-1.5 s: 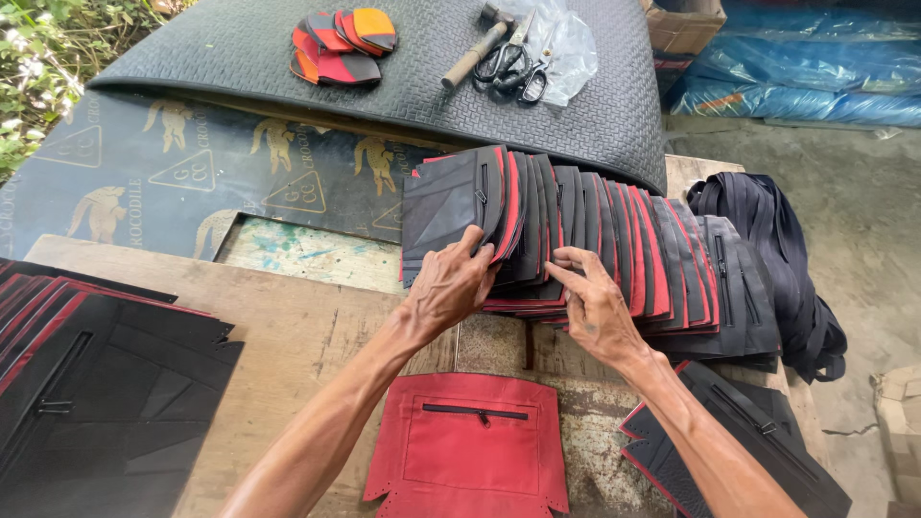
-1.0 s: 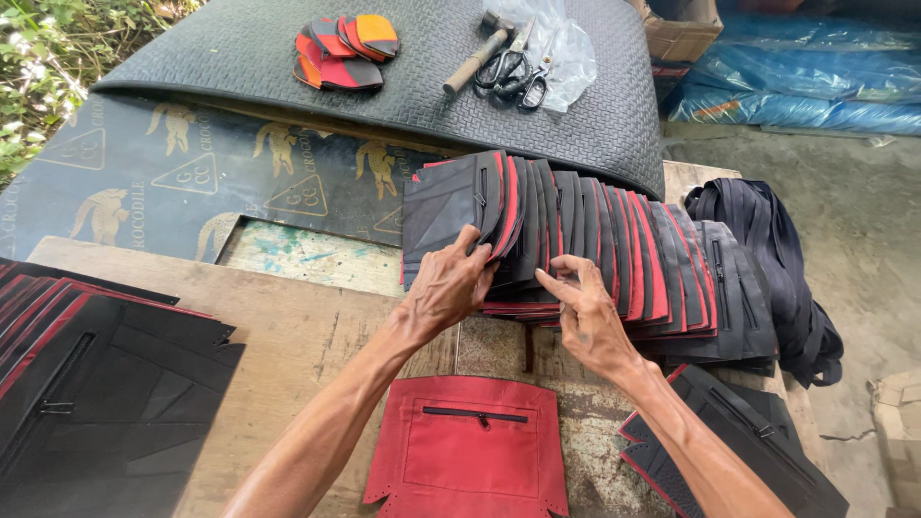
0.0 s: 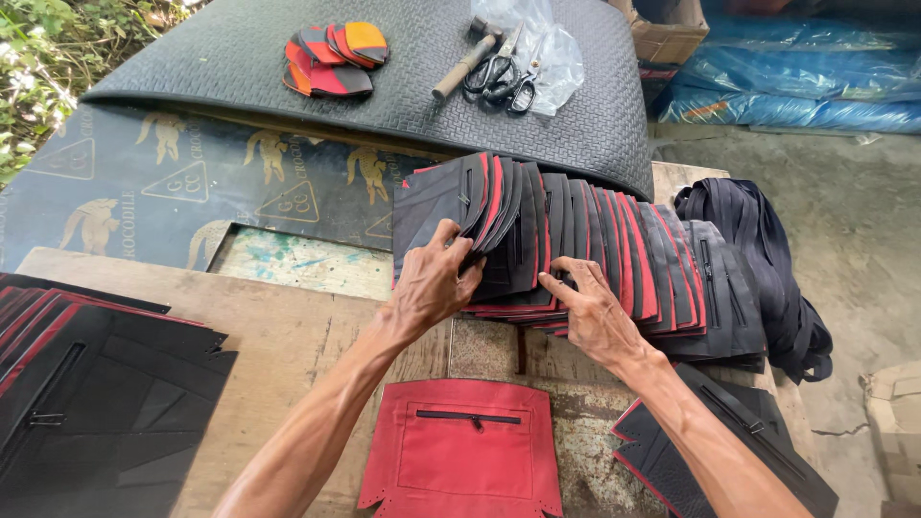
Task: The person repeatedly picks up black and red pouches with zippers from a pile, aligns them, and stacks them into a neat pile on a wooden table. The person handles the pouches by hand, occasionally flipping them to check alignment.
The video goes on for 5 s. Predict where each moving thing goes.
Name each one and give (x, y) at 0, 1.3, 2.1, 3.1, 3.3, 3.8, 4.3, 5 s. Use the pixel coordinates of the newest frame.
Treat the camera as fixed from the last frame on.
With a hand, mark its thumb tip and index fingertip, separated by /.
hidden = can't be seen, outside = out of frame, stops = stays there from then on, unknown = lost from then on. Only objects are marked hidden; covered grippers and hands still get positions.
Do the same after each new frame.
bundle of black and red zippered pouches: (453, 219) (455, 208) (461, 214) (442, 210) (436, 209) (276, 410) (319, 409) (168, 433)
left hand: (481, 263)/(465, 251) (476, 250)/(455, 234) (474, 251)/(455, 235) (473, 299)/(466, 269) (453, 317)/(453, 276) (283, 470)/(250, 336) (342, 423)/(334, 369) (160, 433)/(42, 384)
right hand: (580, 305)/(541, 274) (587, 299)/(553, 273) (557, 291)/(537, 249) (457, 233)/(502, 198) (456, 234)/(494, 181) (380, 421)/(307, 357) (391, 389)/(347, 357) (346, 480)/(318, 412)

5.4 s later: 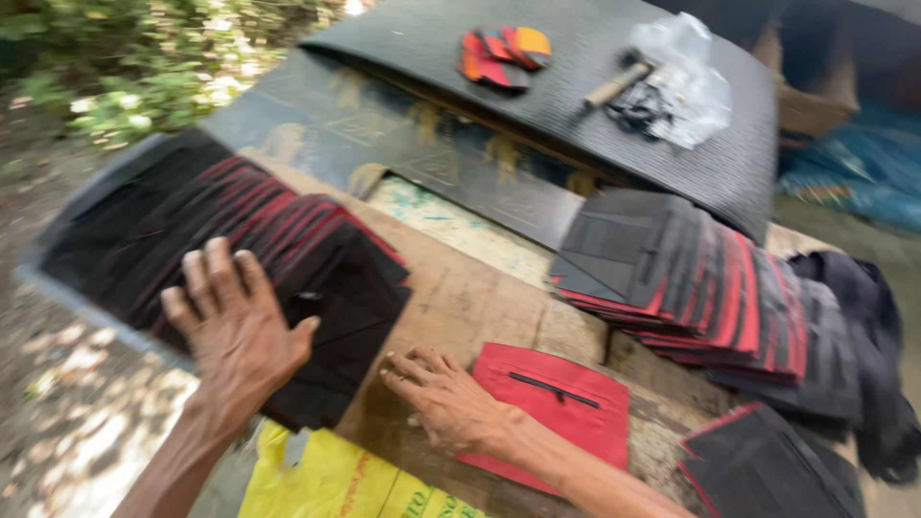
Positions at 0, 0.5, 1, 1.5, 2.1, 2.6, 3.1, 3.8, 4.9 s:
bundle of black and red zippered pouches: (633, 256) (633, 256) (627, 250) (631, 246) (627, 241) (637, 246) (642, 240) (623, 221) (644, 249)
left hand: (315, 319)/(241, 249) (620, 308)/(620, 276) (625, 285)/(646, 265) (629, 313)/(641, 292) (619, 272)/(634, 255) (649, 298)/(648, 282) (639, 273)/(641, 263) (590, 245)/(593, 243) (672, 341)/(656, 292)
right hand: (416, 429)/(388, 375) (688, 310)/(681, 294) (655, 330)/(672, 308) (659, 320)/(674, 308) (698, 319)/(689, 303) (688, 329)/(677, 294) (697, 333)/(685, 303) (623, 306)/(607, 250) (714, 346)/(697, 311)

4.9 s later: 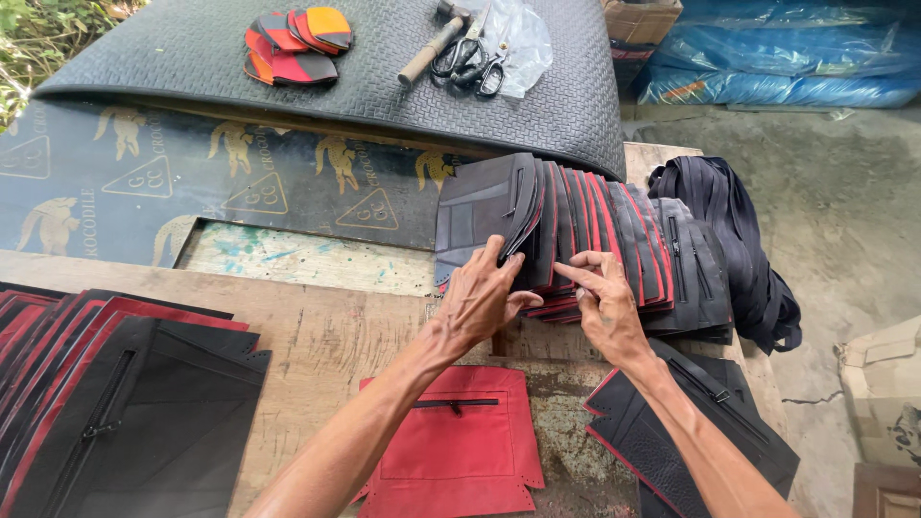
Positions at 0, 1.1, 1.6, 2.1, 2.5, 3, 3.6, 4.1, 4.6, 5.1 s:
bundle of black and red zippered pouches: (492, 219) (482, 195) (496, 219) (496, 218) (497, 218) (498, 218) (496, 219) (497, 221) (496, 212) (501, 218)
left hand: (540, 304)/(515, 259) (473, 227)/(468, 230) (525, 282)/(511, 279) (535, 282)/(514, 273) (530, 274)/(512, 269) (536, 278)/(516, 273) (529, 280)/(514, 274) (533, 283)/(518, 274) (520, 272)/(504, 261) (523, 271)/(509, 263)
right hand: (582, 294)/(558, 265) (586, 297)/(566, 265) (592, 299)/(566, 272) (586, 306)/(557, 266) (603, 312)/(572, 279) (592, 309)/(559, 274) (604, 313)/(576, 279) (598, 315)/(561, 276) (609, 314)/(579, 276) (565, 298)/(563, 248)

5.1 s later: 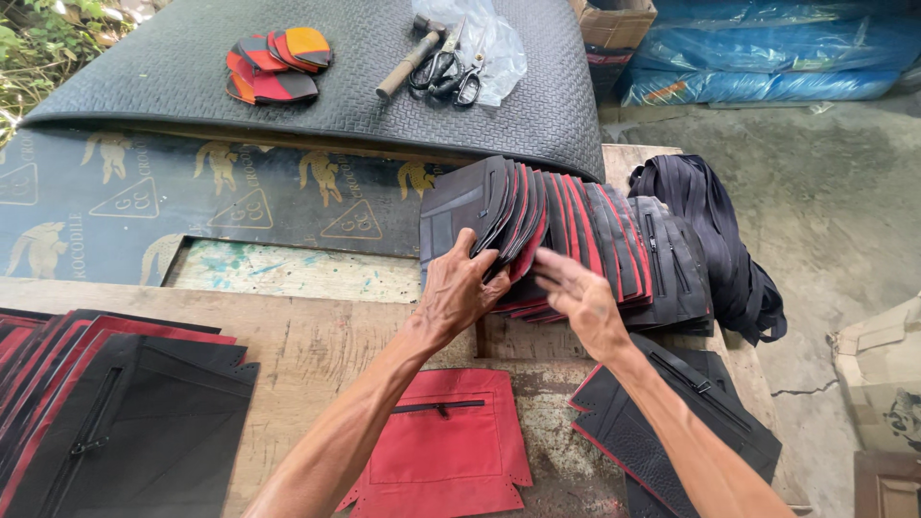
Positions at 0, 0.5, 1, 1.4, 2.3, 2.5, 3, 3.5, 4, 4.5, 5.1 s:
bundle of black and red zippered pouches: (482, 222) (472, 211) (426, 200) (367, 253) (218, 423) (214, 434) stops
left hand: (505, 272)/(491, 265) (496, 285)/(487, 271) (403, 269)/(433, 200) (365, 279)/(382, 245) (192, 436)/(82, 386) (187, 428)/(105, 376) (382, 345)/(392, 331) (545, 302)/(532, 271) (507, 268)/(526, 242) (518, 274)/(536, 244) (550, 299)/(549, 259)
right hand: (547, 297)/(543, 248) (464, 226)/(513, 203) (443, 260)/(465, 199) (430, 300)/(414, 241) (515, 393)/(509, 336) (533, 393)/(528, 344) (583, 333)/(577, 314) (594, 308)/(571, 288) (589, 314)/(565, 284) (588, 312)/(568, 273) (597, 313)/(563, 278)

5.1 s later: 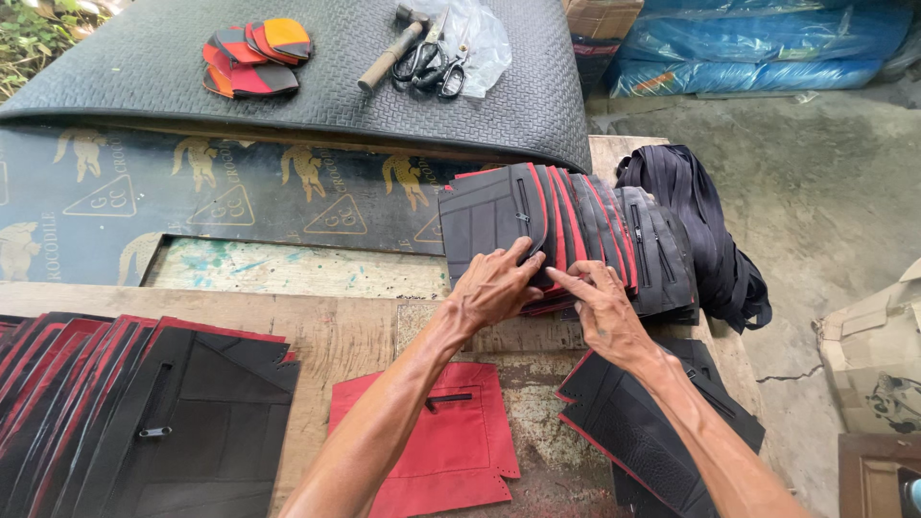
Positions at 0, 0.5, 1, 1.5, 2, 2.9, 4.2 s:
left hand: (539, 291)/(538, 250) (505, 254)/(512, 229) (529, 275)/(533, 248) (557, 294)/(534, 275) (523, 264)/(521, 255) (545, 282)/(550, 272) (541, 277)/(542, 264)
right hand: (585, 304)/(552, 269) (587, 292)/(579, 251) (574, 274)/(571, 233) (607, 283)/(591, 266) (602, 286)/(587, 270) (622, 296)/(596, 267) (586, 228)/(571, 225)

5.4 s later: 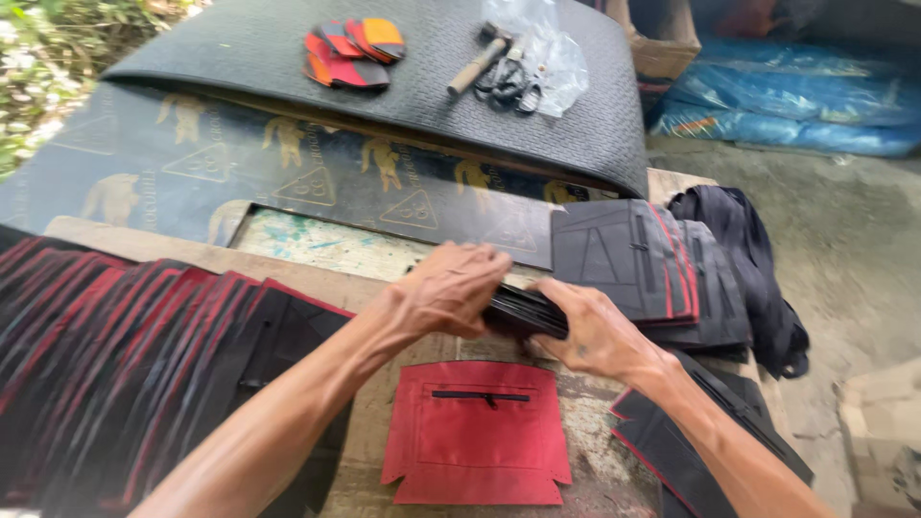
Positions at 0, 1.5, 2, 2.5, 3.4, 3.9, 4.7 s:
bundle of black and red zippered pouches: (497, 302) (110, 153) (114, 170) (129, 173) hidden hidden hidden
left hand: (473, 320)/(487, 277) (86, 156)/(47, 127) (90, 176)/(22, 156) (106, 179)/(107, 170) (657, 322)/(639, 289) (632, 286)/(649, 265) (631, 299)/(663, 278)

